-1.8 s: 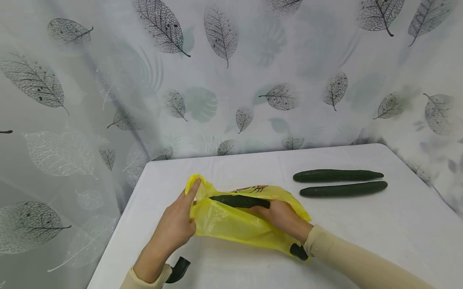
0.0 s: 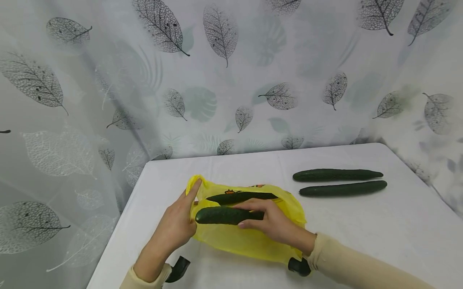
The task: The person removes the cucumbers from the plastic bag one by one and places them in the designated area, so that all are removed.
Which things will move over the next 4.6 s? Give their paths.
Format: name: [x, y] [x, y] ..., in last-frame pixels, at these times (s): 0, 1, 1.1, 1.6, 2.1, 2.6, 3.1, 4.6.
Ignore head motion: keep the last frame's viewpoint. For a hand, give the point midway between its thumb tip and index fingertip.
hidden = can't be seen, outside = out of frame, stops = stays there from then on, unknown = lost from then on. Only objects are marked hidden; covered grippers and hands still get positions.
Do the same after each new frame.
yellow plastic bag: [247, 233] [246, 228] [248, 228] [254, 227] stops
long green cucumber: [235, 216] [264, 181] [269, 176] [301, 150] [324, 162] [336, 177] [345, 190] [355, 202]
right hand: [237, 215] [261, 180] [266, 175] [298, 153] [323, 159] [337, 177] [343, 191] [348, 202]

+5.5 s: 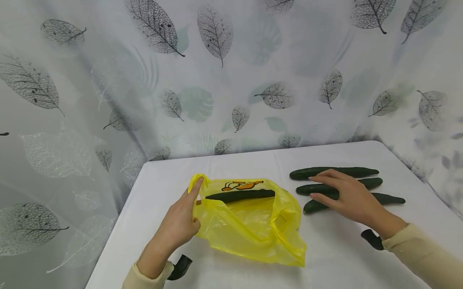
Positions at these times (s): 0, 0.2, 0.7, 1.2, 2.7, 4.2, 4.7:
yellow plastic bag: [249, 222] [249, 222] [243, 226] [242, 227] [239, 225] stops
green cucumber: [241, 194] [241, 194] [241, 194] [241, 194] [232, 196] [233, 199] [234, 203]
right hand: [313, 190] [296, 187] [244, 201] [220, 182] [236, 199] [239, 204] [239, 203]

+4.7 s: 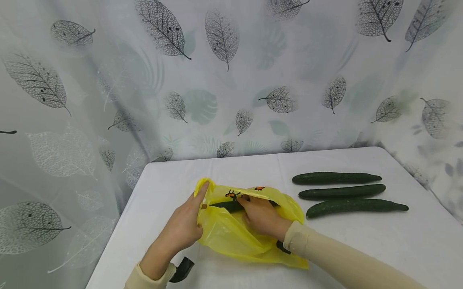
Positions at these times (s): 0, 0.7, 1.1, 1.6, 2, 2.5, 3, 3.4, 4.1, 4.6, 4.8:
green cucumber: [237, 206] [239, 210] [240, 205] [240, 204] [240, 204] [240, 201] [232, 205] [224, 203] [260, 161] [291, 131] [299, 138]
left hand: [203, 203] [202, 204] [201, 203] [198, 201] [196, 200] [196, 200] [196, 199] [196, 199] [191, 197] stops
right hand: [242, 206] [242, 210] [243, 204] [242, 204] [241, 204] [243, 201] [237, 204] [233, 204] [261, 165] [292, 140] [303, 142]

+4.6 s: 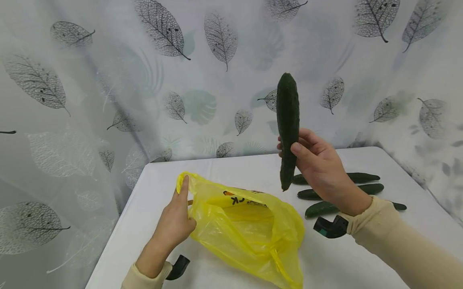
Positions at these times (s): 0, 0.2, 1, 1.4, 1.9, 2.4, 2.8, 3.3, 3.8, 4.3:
yellow plastic bag: [246, 229] [246, 229] [246, 229] [246, 229] [246, 229] [246, 229] [246, 229] [244, 228] [234, 214] [235, 210]
green cucumber: [289, 131] [297, 137] [316, 177] [335, 199] [353, 216] stops
left hand: [189, 198] [189, 198] [190, 199] [189, 199] [190, 199] [190, 199] [190, 197] [192, 194] [184, 190] [189, 184]
right hand: [290, 139] [301, 142] [316, 178] [334, 199] [353, 216] [351, 221] [351, 220] [357, 220] [359, 219] [343, 198]

